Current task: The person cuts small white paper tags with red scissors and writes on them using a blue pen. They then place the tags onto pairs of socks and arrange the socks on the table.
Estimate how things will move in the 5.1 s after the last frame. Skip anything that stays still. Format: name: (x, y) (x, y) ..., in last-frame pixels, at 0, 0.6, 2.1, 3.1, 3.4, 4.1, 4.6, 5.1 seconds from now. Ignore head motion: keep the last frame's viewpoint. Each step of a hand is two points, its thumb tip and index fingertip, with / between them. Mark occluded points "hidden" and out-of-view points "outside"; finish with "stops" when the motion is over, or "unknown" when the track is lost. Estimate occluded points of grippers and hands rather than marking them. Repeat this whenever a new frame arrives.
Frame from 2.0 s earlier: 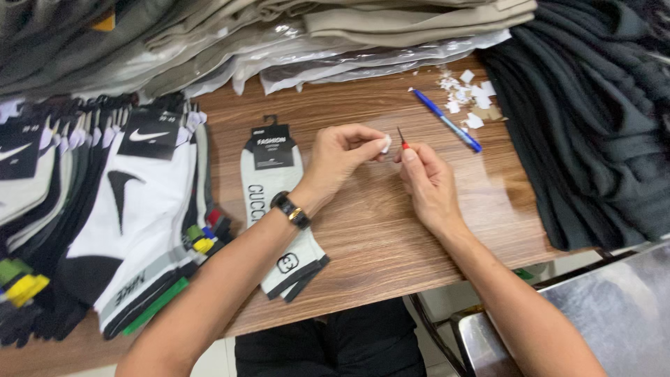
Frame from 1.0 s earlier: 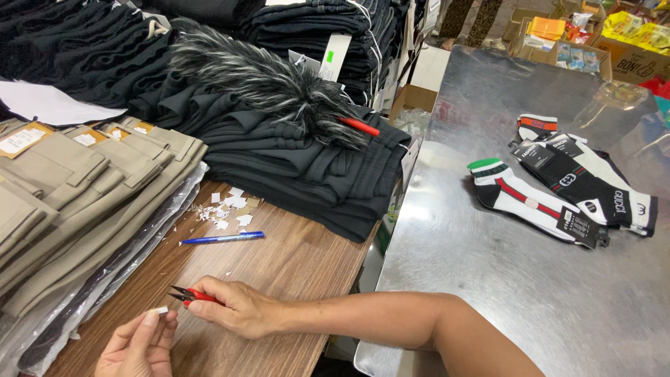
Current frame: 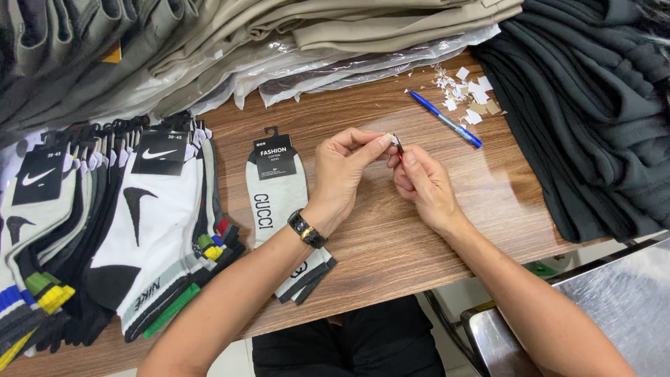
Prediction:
red thread snip scissors: (401, 152) (401, 150) (403, 147) (401, 149) (406, 146) (424, 155) (428, 147) (412, 151)
small white paper tag: (394, 139) (392, 138) (381, 138) (392, 142) (391, 143) (394, 146) (390, 155) (386, 164)
left hand: (383, 141)/(385, 138) (383, 141)/(385, 139) (377, 140)/(380, 133) (385, 146)/(389, 138) (385, 145)/(388, 139) (388, 147)/(391, 138) (396, 158)/(397, 147) (381, 165)/(381, 156)
right hand: (411, 154)/(393, 166) (409, 153)/(393, 167) (407, 155)/(395, 163) (407, 154)/(396, 166) (413, 150)/(398, 158) (400, 157)/(397, 140) (403, 151)/(403, 150) (391, 159)/(389, 156)

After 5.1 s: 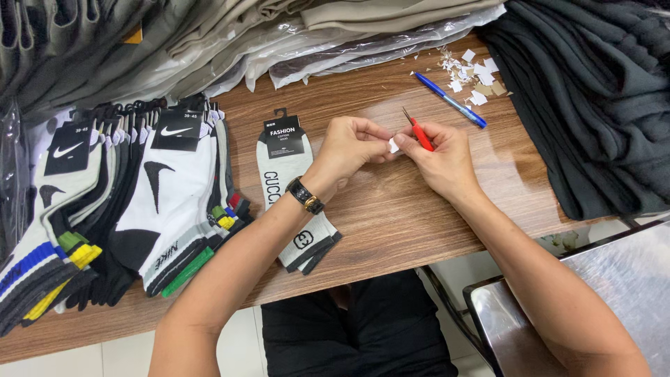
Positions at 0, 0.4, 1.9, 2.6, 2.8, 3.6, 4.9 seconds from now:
red thread snip scissors: (419, 133) (483, 95) (502, 99) stops
blue ballpoint pen: (449, 99) (449, 99) (447, 97) (434, 108) (436, 116) (431, 119) (430, 120)
small white paper tag: (394, 146) (386, 152) hidden (381, 147) (381, 148) (375, 147) (378, 154)
left hand: (388, 147)/(389, 138) (384, 152)/(384, 150) (396, 163)/(405, 137) (363, 186)/(381, 153) (362, 189)/(378, 154) (362, 182)/(374, 149) (360, 190)/(375, 155)
right hand: (398, 140)/(396, 138) (467, 100)/(476, 86) (479, 76)/(443, 95) (400, 128)/(406, 128) (396, 135)/(407, 132) (391, 137)/(403, 136) (392, 143)/(404, 141)

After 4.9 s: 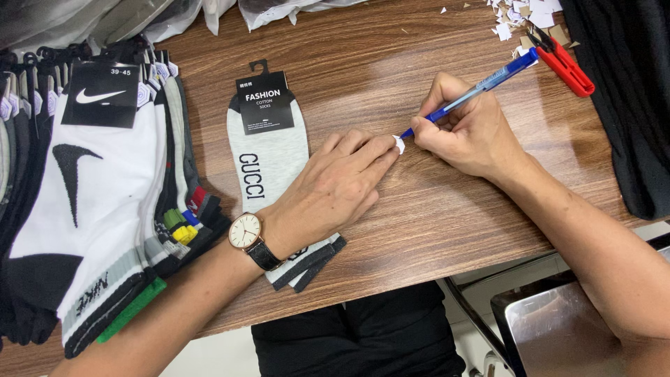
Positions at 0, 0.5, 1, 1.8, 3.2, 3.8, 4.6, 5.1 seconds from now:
small white paper tag: (399, 145) (398, 143) (399, 144) (401, 148) (402, 148) (405, 155) stops
left hand: (374, 191)/(396, 148) (376, 194)/(398, 147) (376, 195)/(398, 148) (376, 201)/(401, 157) (377, 203)/(402, 154) (376, 207)/(399, 164) stops
right hand: (415, 125)/(432, 122) (414, 127)/(430, 125) (416, 131)/(430, 129) (416, 131)/(432, 128) (417, 137)/(432, 135) (418, 138)/(431, 134) (417, 143)/(433, 139) (416, 143)/(432, 140)

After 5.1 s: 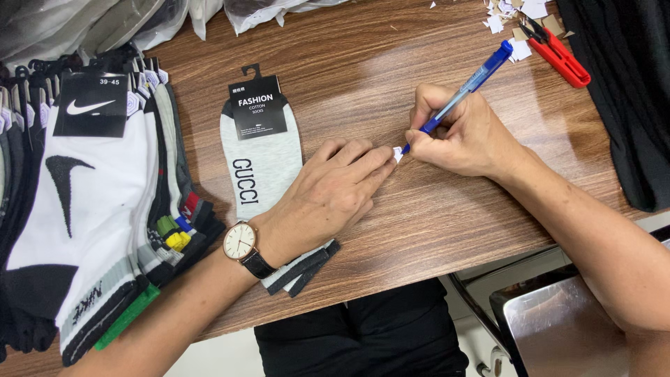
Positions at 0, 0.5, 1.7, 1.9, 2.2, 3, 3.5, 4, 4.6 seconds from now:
blue ballpoint pen: (457, 97) (456, 97) (455, 103) (454, 104) (453, 103) (455, 100) (422, 89) (412, 84) (471, 93)
small white paper tag: (398, 154) (401, 159) (401, 160) (401, 160) (400, 164) (398, 159) (362, 158) (376, 155) (401, 150)
left hand: (371, 202)/(393, 162) (367, 203)/(393, 166) (370, 212)/(395, 167) (370, 213)/(394, 168) (372, 216)/(399, 172) (373, 206)/(402, 165) (370, 168)/(395, 137) (398, 159)/(419, 126) (374, 190)/(398, 159)
right hand: (408, 140)/(424, 137) (407, 140)/(422, 135) (411, 148)/(431, 145) (411, 149)/(429, 146) (410, 148)/(427, 143) (412, 140)/(426, 136) (388, 118)/(385, 117) (377, 115)/(375, 112) (412, 125)/(423, 119)

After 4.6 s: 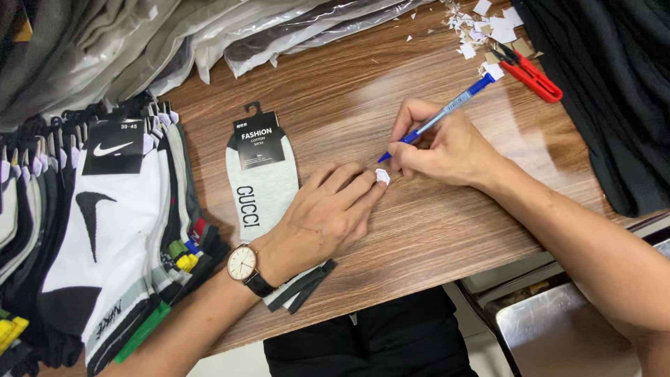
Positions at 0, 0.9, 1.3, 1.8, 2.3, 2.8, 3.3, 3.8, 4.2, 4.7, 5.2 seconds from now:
blue ballpoint pen: (437, 117) (420, 147) stops
small white paper tag: (382, 176) (366, 196) (367, 196) (367, 195) (368, 195) (370, 198) stops
left hand: (363, 215)/(380, 184) (357, 233)/(366, 202) (357, 234)/(366, 203) (356, 236)/(368, 202) (357, 237)/(368, 202) (351, 236)/(365, 203) (353, 242)/(367, 203) (352, 241)/(367, 202) (357, 243)/(369, 213) (359, 246)/(370, 208) (356, 246)/(368, 207)
right hand: (390, 152)/(399, 145) (379, 183)/(391, 177) (379, 183)/(391, 177) (382, 187)/(394, 180) (383, 189)/(394, 182) (381, 188)/(393, 181) (383, 189)/(395, 182) stops

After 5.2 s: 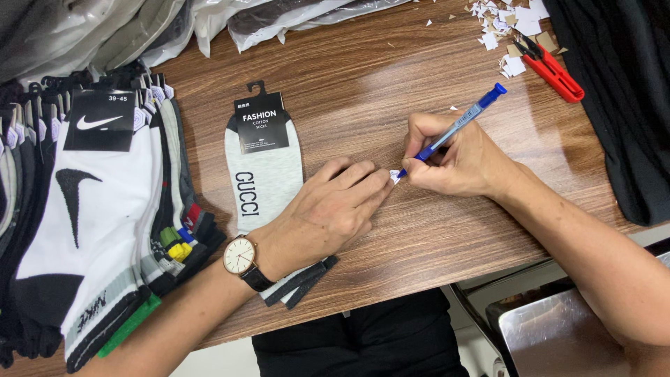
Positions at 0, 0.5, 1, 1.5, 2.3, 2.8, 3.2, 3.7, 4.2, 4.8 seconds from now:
small white paper tag: (395, 176) (397, 182) (396, 181) (396, 181) (399, 183) (399, 183) (399, 183) (401, 188) stops
left hand: (369, 221)/(390, 182) (373, 226)/(395, 192) (374, 231)/(396, 190) (375, 228)/(394, 192) (375, 215)/(393, 190) (375, 217)/(392, 188) (376, 218)/(392, 189) (376, 222)/(396, 198) (378, 220)/(397, 196) (384, 217)/(400, 197)

